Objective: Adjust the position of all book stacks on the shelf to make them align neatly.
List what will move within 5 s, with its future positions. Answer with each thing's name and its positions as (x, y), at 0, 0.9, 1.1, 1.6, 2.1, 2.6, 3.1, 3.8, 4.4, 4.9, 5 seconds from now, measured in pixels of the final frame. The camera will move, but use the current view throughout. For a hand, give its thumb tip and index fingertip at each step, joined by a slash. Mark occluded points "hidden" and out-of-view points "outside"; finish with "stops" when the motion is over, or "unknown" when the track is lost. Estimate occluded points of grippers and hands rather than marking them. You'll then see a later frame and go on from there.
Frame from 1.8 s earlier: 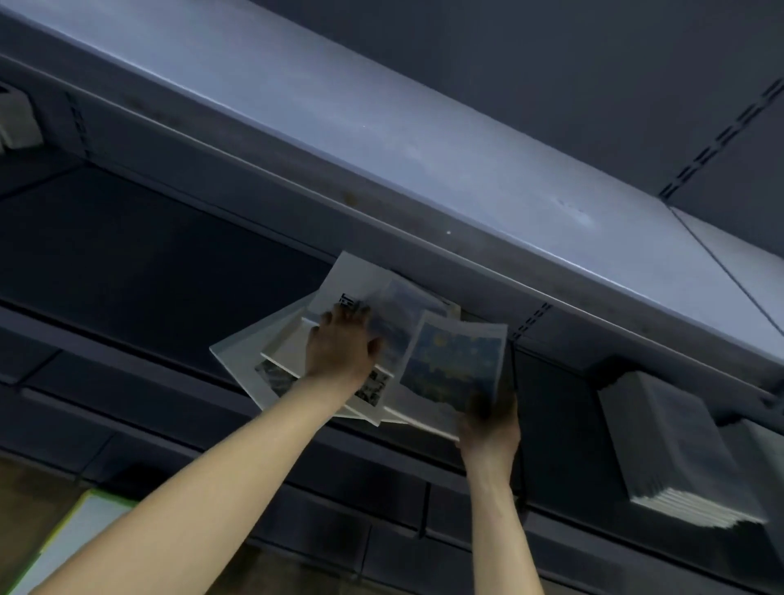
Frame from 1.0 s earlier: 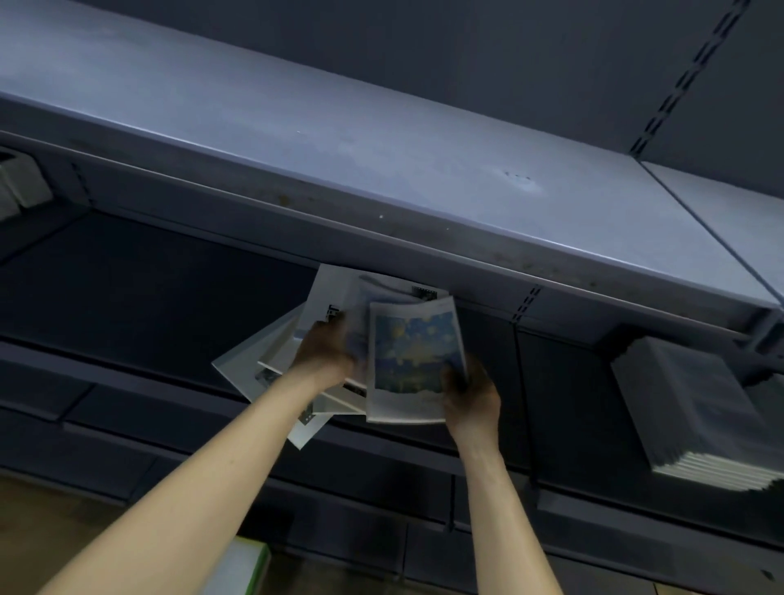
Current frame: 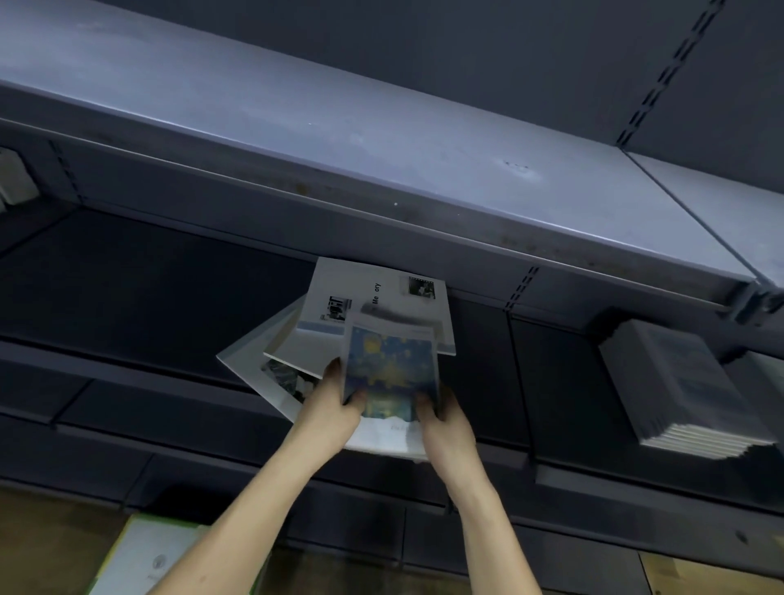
small notebooks with starry blue cover: (391, 382) (529, 473) (597, 522) outside (760, 509) (741, 418) (697, 380) stops
left hand: (364, 387)/(362, 364) (501, 476)/(504, 429) (584, 535)/(572, 474) outside/(766, 593) outside/(761, 476) outside/(768, 426) (758, 450)/(729, 395) (745, 445)/(715, 379) (729, 443)/(694, 375) (683, 480)/(646, 444) (686, 483)/(646, 446)
right hand: (421, 388)/(419, 375) (573, 529)/(580, 500) outside/(680, 563) outside outside outside (777, 401)/(766, 393) (761, 455)/(766, 396) (747, 446)/(783, 387) (728, 492)/(719, 434) (723, 497)/(714, 437)

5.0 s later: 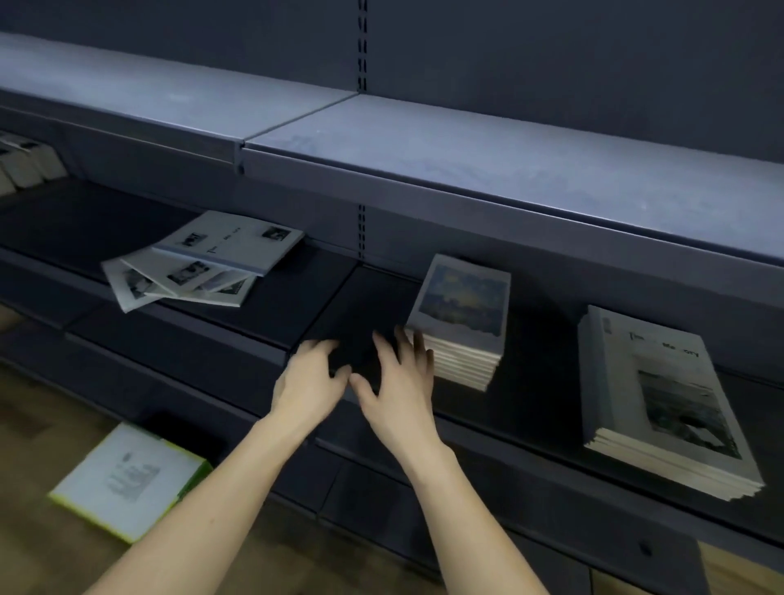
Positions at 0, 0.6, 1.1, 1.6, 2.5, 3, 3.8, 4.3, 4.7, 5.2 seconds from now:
white Time Memory notebooks with blue spine: (229, 242) (229, 242) (229, 242) (229, 242) (228, 242) (211, 267) (240, 281) (217, 285) (203, 291) (222, 283)
left hand: (348, 362)/(336, 335) (238, 357)/(229, 328) (88, 359)/(90, 328) (101, 344)/(105, 319) (166, 288)/(173, 260) (145, 292)/(158, 273) (154, 265)/(158, 253) (122, 278)/(142, 261) (140, 269)/(150, 278) (155, 287)/(163, 272)
right hand: (356, 368)/(377, 324) (249, 366)/(269, 323) (97, 377)/(132, 337) (123, 347)/(150, 317) (236, 267)/(252, 265) (157, 290)/(219, 284) (228, 287)/(254, 279) (217, 293)/(240, 283) (194, 302)/(224, 288) (201, 300)/(214, 287)

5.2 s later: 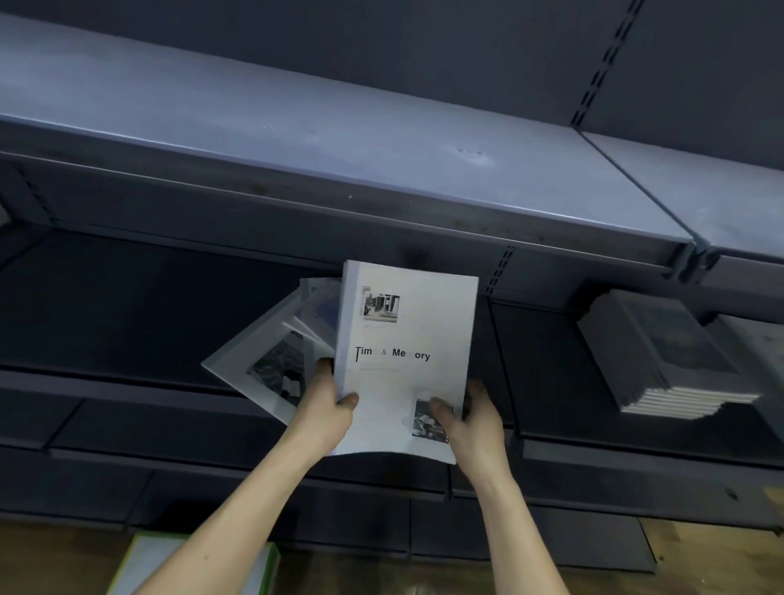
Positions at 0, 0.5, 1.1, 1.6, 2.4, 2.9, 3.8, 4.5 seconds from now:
white Time Memory notebooks with blue spine: (404, 362) (429, 346) (412, 390) (452, 427) (694, 555) outside outside outside
left hand: (352, 392)/(349, 368) (374, 369)/(366, 346) (369, 393)/(363, 367) (402, 414)/(397, 380) (648, 527)/(667, 494) outside outside outside
right hand: (435, 400)/(444, 379) (448, 379)/(467, 358) (458, 413)/(459, 401) (493, 463)/(501, 440) outside outside outside outside

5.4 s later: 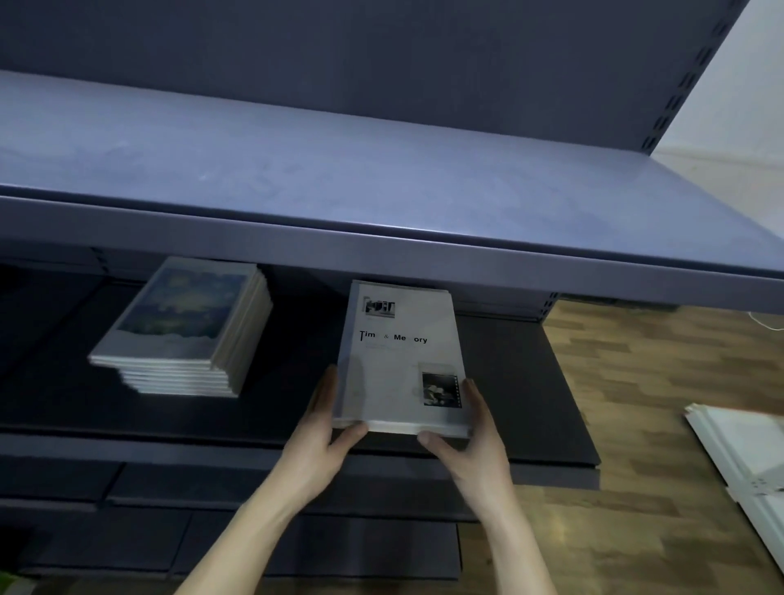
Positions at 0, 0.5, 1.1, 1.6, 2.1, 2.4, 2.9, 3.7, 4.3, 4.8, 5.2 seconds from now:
white Time Memory notebooks with blue spine: (401, 356) (404, 346) (401, 346) (406, 328) stops
left hand: (368, 424)/(340, 362) (377, 401)/(346, 344) (373, 399)/(351, 348) (349, 426)/(320, 374) (272, 482)/(262, 435) (116, 507)/(108, 456) outside outside outside outside outside
right hand: (418, 433)/(464, 375) (415, 419)/(458, 368) (418, 413)/(461, 366) (398, 421)/(434, 378) (290, 471)/(316, 412) (124, 504)/(165, 431) outside outside outside outside outside

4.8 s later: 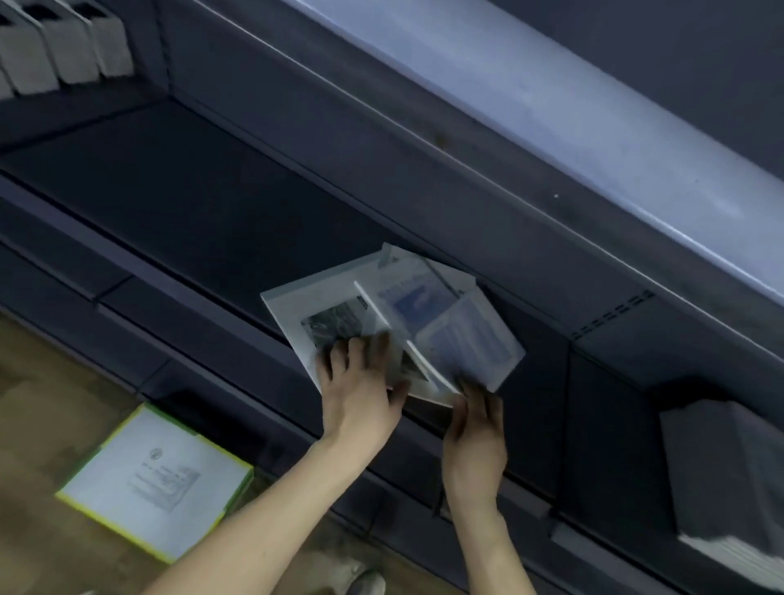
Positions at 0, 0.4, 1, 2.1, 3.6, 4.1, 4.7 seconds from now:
small pale blue Weather notebooks: (463, 339) (470, 342) (460, 355) (433, 357) (454, 393) (480, 370) (449, 386)
left hand: (405, 376)/(383, 331) (464, 398)/(455, 330) (449, 436)/(445, 413) (423, 388)/(408, 342) (431, 384)/(426, 374) (449, 386)/(446, 359) (428, 389)/(423, 387)
right hand: (458, 398)/(458, 377) (507, 424)/(498, 415) (514, 413)/(502, 393) (436, 419)/(477, 387) (505, 426)/(497, 421) (510, 423)/(531, 403) (491, 430)/(485, 422)

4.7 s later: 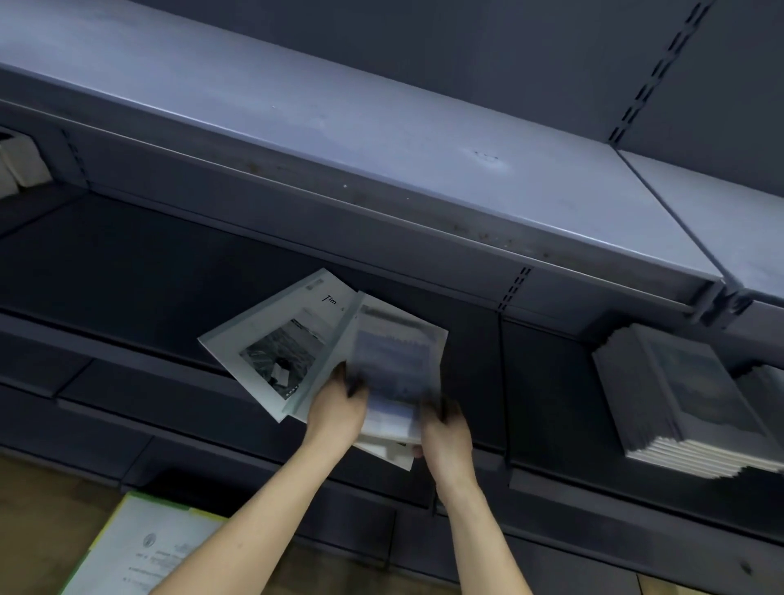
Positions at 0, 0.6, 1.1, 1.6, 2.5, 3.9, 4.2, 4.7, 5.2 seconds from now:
small pale blue Weather notebooks: (392, 377) (428, 388) (526, 423) (739, 518) (776, 449) outside outside outside outside
left hand: (362, 380)/(359, 380) (396, 384)/(385, 359) (486, 411)/(481, 393) (664, 494)/(683, 471) (709, 442)/(710, 420) (770, 470)/(711, 376) (768, 457)/(708, 373) (767, 455)/(713, 382) (697, 484)/(665, 436)
right hand: (424, 400)/(420, 396) (458, 413)/(456, 406) (550, 452)/(557, 433) (744, 540)/(737, 508) (782, 467)/(774, 446) (776, 430)/outside (771, 432)/outside (775, 443)/(783, 410) (762, 501)/(742, 456)

